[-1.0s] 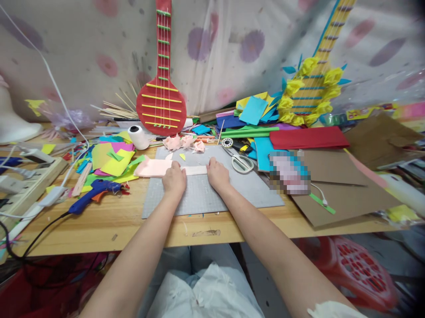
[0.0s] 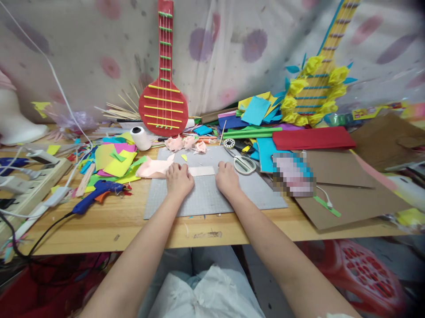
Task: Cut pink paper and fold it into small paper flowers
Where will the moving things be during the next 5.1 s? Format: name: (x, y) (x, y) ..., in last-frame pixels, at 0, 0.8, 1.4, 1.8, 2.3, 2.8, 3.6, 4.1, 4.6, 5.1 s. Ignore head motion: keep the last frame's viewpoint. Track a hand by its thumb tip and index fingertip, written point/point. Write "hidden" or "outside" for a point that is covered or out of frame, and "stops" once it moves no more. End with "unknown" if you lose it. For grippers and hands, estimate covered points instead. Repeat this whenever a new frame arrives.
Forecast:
left hand: (189, 174)/(188, 170) (183, 172)/(185, 168) (192, 179)/(195, 169) (192, 180)/(195, 178) (190, 181)/(193, 181) (195, 177)/(192, 180) (194, 177)/(192, 180) (194, 178)/(195, 177) (195, 178)/(197, 177) (184, 176)/(194, 170)
right hand: (220, 171)/(218, 166) (204, 173)/(199, 164) (206, 175)/(198, 175) (204, 179)/(200, 178) (201, 177)/(203, 178) (201, 176)/(204, 179) (201, 176)/(204, 179) (201, 176)/(205, 177) (205, 176)/(204, 172) (209, 176)/(204, 172)

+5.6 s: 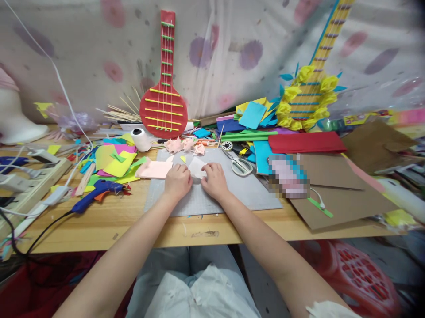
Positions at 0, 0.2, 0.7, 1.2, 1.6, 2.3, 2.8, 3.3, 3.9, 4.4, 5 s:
left hand: (189, 176)/(191, 176) (195, 180)/(195, 179) (192, 183)/(198, 176) (197, 183)/(200, 169) (195, 178)/(196, 168) (195, 177)/(194, 167) (195, 178)/(194, 166) (195, 179)/(195, 167) (196, 181)/(198, 179) (182, 179)/(193, 172) (183, 177)/(189, 172)
right hand: (206, 178)/(201, 171) (208, 178)/(200, 175) (206, 179)/(199, 175) (203, 182)/(199, 174) (204, 182)/(198, 176) (204, 184)/(199, 172) (197, 182)/(198, 171) (200, 181)/(198, 172) (201, 182)/(196, 174) (201, 186)/(194, 171) (206, 179)/(196, 170)

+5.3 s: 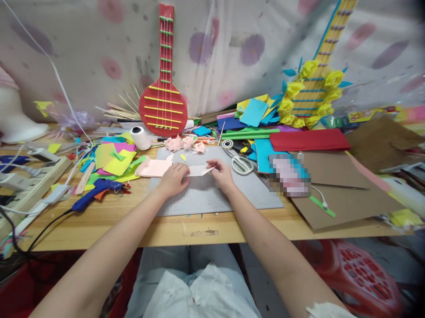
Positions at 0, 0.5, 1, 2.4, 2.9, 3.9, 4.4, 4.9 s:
left hand: (186, 179)/(189, 173) (194, 181)/(195, 178) (187, 182)/(192, 184) (188, 184)/(196, 180) (189, 183)/(196, 185) (188, 180)/(190, 180) (194, 183)/(199, 180) (195, 179)/(198, 170)
right hand: (211, 171)/(206, 161) (202, 178)/(195, 176) (200, 182)/(198, 182) (197, 178)/(200, 177) (202, 178)/(201, 176) (208, 177)/(203, 173) (206, 179)/(200, 174) (199, 180)/(198, 175)

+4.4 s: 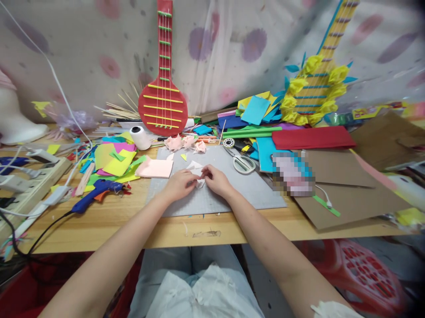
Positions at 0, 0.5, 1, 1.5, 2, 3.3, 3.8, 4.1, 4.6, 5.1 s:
left hand: (195, 183)/(201, 180) (196, 179)/(199, 169) (196, 179)/(195, 171) (180, 173)/(190, 166) (183, 172)/(191, 168) (188, 176)/(188, 173) (188, 180)/(191, 172) (184, 180)/(188, 171) (185, 177)/(187, 172) (185, 175)/(185, 170)
right hand: (207, 178)/(201, 173) (200, 180)/(199, 174) (199, 183)/(197, 174) (198, 184)/(197, 175) (196, 182)/(197, 173) (210, 175)/(205, 172) (206, 177)/(200, 173) (207, 178)/(201, 173) (201, 175)/(200, 171) (202, 174)/(201, 170)

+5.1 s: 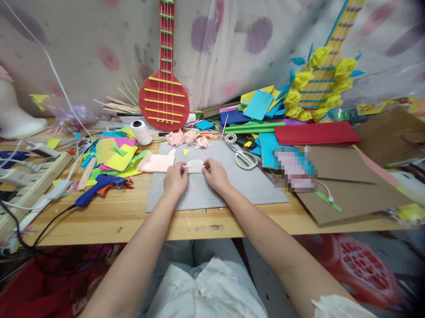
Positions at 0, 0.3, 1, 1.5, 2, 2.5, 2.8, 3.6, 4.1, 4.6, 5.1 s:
left hand: (187, 171)/(187, 165) (188, 172)/(186, 166) (188, 172)/(185, 166) (189, 172)/(192, 173) (190, 173)/(191, 173) (183, 174)/(190, 170) (201, 163)/(203, 160) (195, 160)/(201, 156) (193, 169)/(194, 160) (189, 175)/(192, 165) (184, 174)/(188, 167)
right hand: (204, 169)/(203, 166) (204, 169)/(204, 164) (203, 169)/(203, 168) (201, 169)/(203, 168) (205, 170)/(204, 167) (211, 170)/(207, 166) (223, 166)/(223, 160) (222, 166)/(222, 160) (215, 168)/(210, 162) (208, 172)/(202, 166) (204, 173)/(202, 165)

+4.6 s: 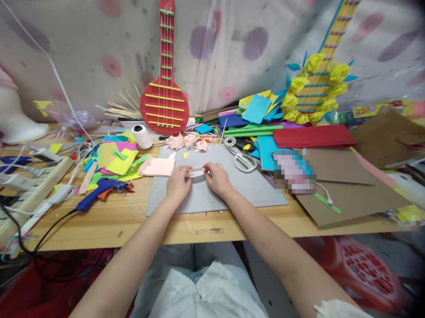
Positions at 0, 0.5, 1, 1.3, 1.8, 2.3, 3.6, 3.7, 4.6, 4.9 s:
left hand: (189, 178)/(192, 168) (184, 177)/(187, 170) (185, 176)/(185, 169) (186, 175)/(184, 167) (186, 177)/(185, 165) (191, 176)/(190, 176) (187, 170)/(186, 169) (188, 171)/(185, 170) (186, 175)/(188, 171) (195, 170)/(191, 169)
right hand: (208, 175)/(202, 169) (203, 176)/(202, 168) (201, 175)/(202, 167) (202, 174)/(202, 167) (201, 174)/(202, 169) (196, 176)/(199, 173) (204, 175)/(201, 174) stops

